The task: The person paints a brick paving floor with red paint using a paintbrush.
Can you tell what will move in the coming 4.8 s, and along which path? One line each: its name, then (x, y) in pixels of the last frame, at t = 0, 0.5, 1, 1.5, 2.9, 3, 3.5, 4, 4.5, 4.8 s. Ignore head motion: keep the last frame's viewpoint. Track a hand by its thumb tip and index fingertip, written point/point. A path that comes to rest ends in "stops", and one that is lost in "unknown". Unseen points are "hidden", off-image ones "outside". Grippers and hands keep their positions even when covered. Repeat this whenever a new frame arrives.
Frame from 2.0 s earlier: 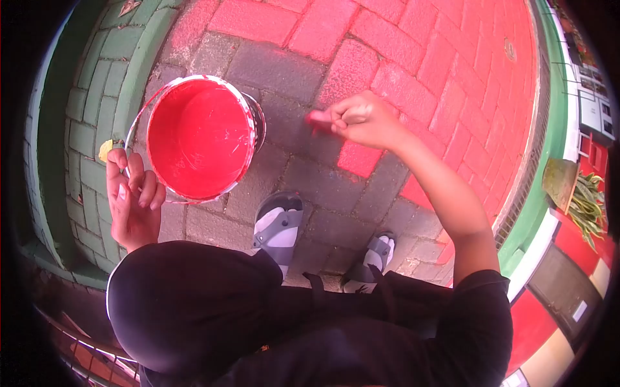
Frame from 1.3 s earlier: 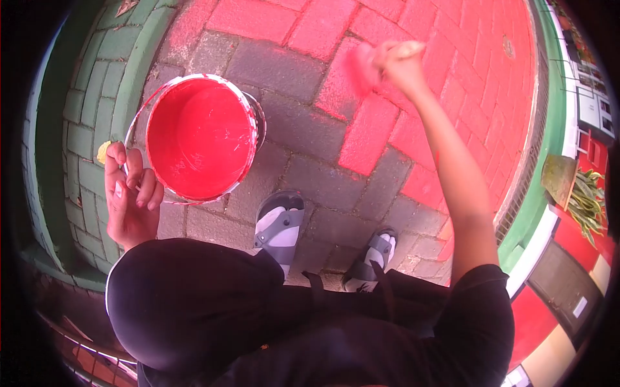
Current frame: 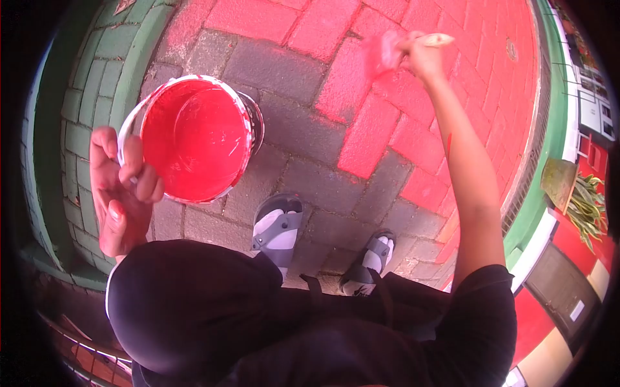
bucket of red paint: (200, 139) (190, 96) (188, 98) (186, 102) (188, 93) (190, 92) (187, 97) stops
paintbrush with wooden handle: (405, 46) (367, 74) (342, 137) (354, 108) (355, 66) (380, 30) (407, 35) (402, 22) (385, 62) (382, 63)
left hand: (113, 209)/(118, 144) (103, 166)/(109, 86) (101, 111)/(103, 89) (99, 113)/(102, 96) (122, 62)/(120, 49) (129, 80)/(121, 55) (244, 14)/outside unknown
right hand: (398, 40)/(399, 49) (359, 83)/(365, 82) (346, 134)/(344, 137) (349, 107)/(349, 113) (359, 69)/(364, 72) (377, 34)/(380, 40) (400, 30)/(408, 30) (402, 13)/(403, 15) (380, 57)/(385, 55) (379, 55)/(384, 56)

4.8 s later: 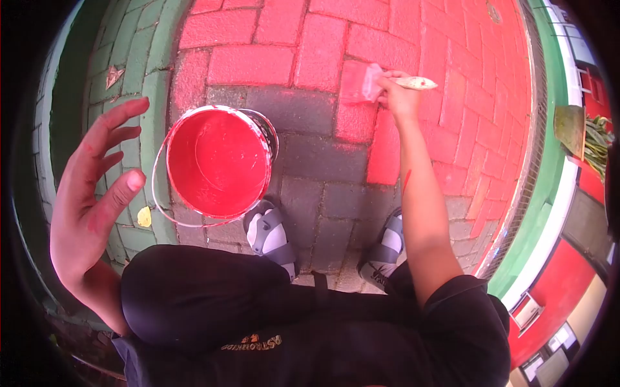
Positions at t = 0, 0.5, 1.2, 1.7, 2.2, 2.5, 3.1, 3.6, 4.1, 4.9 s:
paintbrush with wooden handle: (384, 83) (382, 102) (395, 120) (402, 113) (383, 103) (388, 125) (386, 140) (376, 158) (391, 143) (363, 115)
left hand: (144, 174)/(131, 99) (158, 177)/(154, 157) (153, 184)/(164, 162) (158, 188)/(167, 166) (153, 192)/(162, 171) (152, 190)/(162, 168) (152, 192)/(161, 170) (153, 189)/(164, 167) (152, 193)/(163, 170) (150, 198)/(160, 175)
right hand: (379, 77)/(384, 76) (378, 100)/(385, 96) (390, 118)/(388, 122) (400, 117)/(398, 122) (379, 107)/(376, 108) (384, 123)/(384, 129) (378, 132)/(384, 134) (371, 157)/(374, 160) (384, 138)/(389, 137) (361, 128)/(357, 124)

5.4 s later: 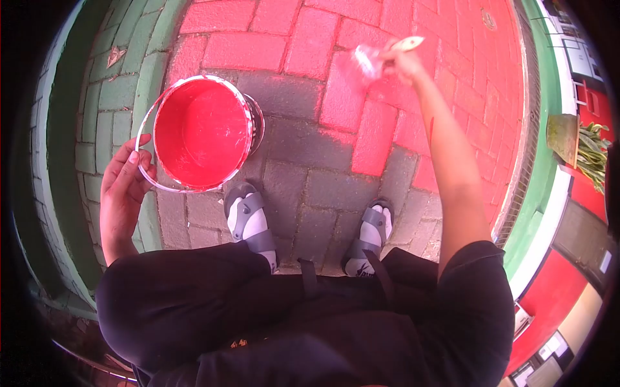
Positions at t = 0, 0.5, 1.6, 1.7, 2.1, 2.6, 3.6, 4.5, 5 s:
bucket of red paint: (206, 133) (198, 130) (126, 170) (127, 169) (130, 173) (127, 169) (112, 173) (92, 199) (104, 230)
paintbrush with wooden handle: (378, 58) (335, 151) (306, 101) (256, 85) (122, 155) (129, 162) (139, 130) (201, 35) (161, 71)
left hand: (134, 151)/(147, 135) (125, 142)/(138, 126) (95, 188)/(104, 173) (97, 193)/(105, 180) (101, 198)/(112, 190) (97, 186)/(109, 179) (85, 190)/(95, 177) (77, 210)/(86, 202) (91, 258)/(104, 242)
right hand: (375, 57)/(378, 54) (337, 169)/(336, 166) (299, 107)/(303, 104) (251, 89)/(256, 85) (127, 161)/(128, 161) (130, 163)/(133, 167) (135, 136)/(137, 132) (200, 22)/(200, 25) (162, 74)/(156, 72)

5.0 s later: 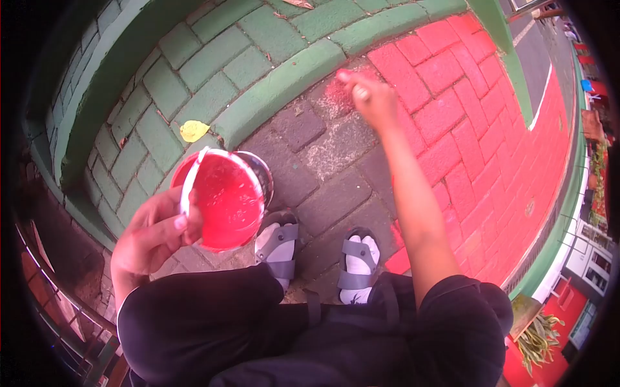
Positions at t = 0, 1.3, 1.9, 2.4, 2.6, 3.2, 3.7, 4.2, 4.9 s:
paintbrush with wooden handle: (353, 85) (383, 60) (363, 75) (372, 61) (360, 65) (379, 62) (374, 66) (367, 79) (384, 73)
left hand: (179, 218)/(199, 203) (148, 212)/(175, 208) (149, 207)/(170, 206) (150, 207)/(167, 208) (149, 208)/(167, 207) (147, 209)/(166, 210) (147, 208)/(165, 208) stops
right hand: (351, 87)/(349, 81) (373, 58)/(378, 60) (358, 65)/(361, 73) (366, 69)/(360, 63) (358, 74)/(352, 72) (371, 61)/(376, 62) (360, 68)/(365, 67) (356, 73)/(362, 82) (373, 67)/(378, 70)

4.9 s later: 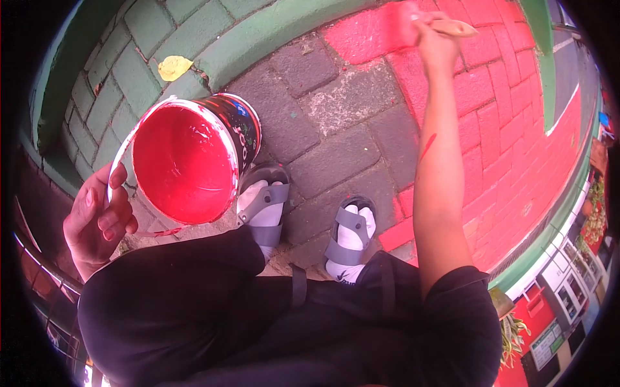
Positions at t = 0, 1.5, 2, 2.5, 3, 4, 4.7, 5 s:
paintbrush with wooden handle: (424, 26) (391, 33) (390, 31) (390, 34) (352, 51) (389, 41) (398, 36) (364, 46)
right hand: (413, 16)/(418, 21) (380, 28)/(389, 31) (383, 26)/(392, 29) (383, 25)/(382, 36) (344, 53)/(339, 53) (378, 34)/(392, 40) (393, 29)/(404, 31) (362, 44)/(372, 53)

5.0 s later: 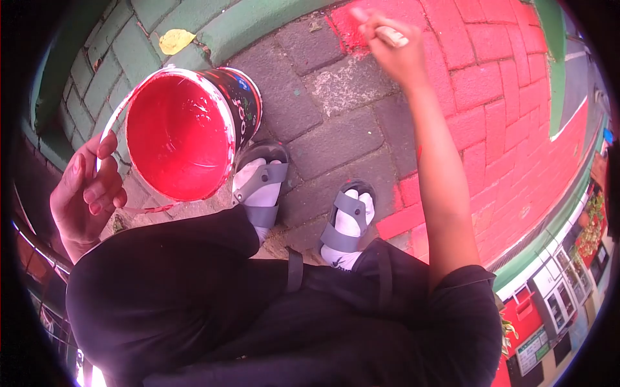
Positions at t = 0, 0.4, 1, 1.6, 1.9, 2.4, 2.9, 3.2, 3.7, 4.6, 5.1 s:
bucket of red paint: (191, 134) (185, 138) (160, 148) (151, 155) (149, 158) (149, 157) (169, 142) (178, 138) stops
paintbrush with wooden handle: (376, 27) (433, 20) (177, 144) (135, 156) (134, 160) (195, 96) (384, 71) (406, 84) (379, 73) (324, 110) (329, 101)
left hand: (80, 154)/(102, 148) (88, 153)/(114, 140) (101, 128)/(107, 122) (80, 135)/(92, 131) (78, 137)/(91, 131) (78, 134)/(91, 131) (84, 132)/(99, 128) (90, 122)/(103, 121) (84, 135)/(99, 131) (87, 126)/(101, 124) (82, 130)/(100, 124)
right hand: (374, 25)/(384, 34) (420, 11)/(422, 16) (162, 163)/(166, 167) (139, 167)/(144, 165) (142, 168)/(143, 165) (187, 100)/(200, 87) (401, 64)/(411, 60) (409, 79)/(425, 79) (376, 73)/(371, 68) (320, 117)/(320, 117) (329, 103)/(330, 106)

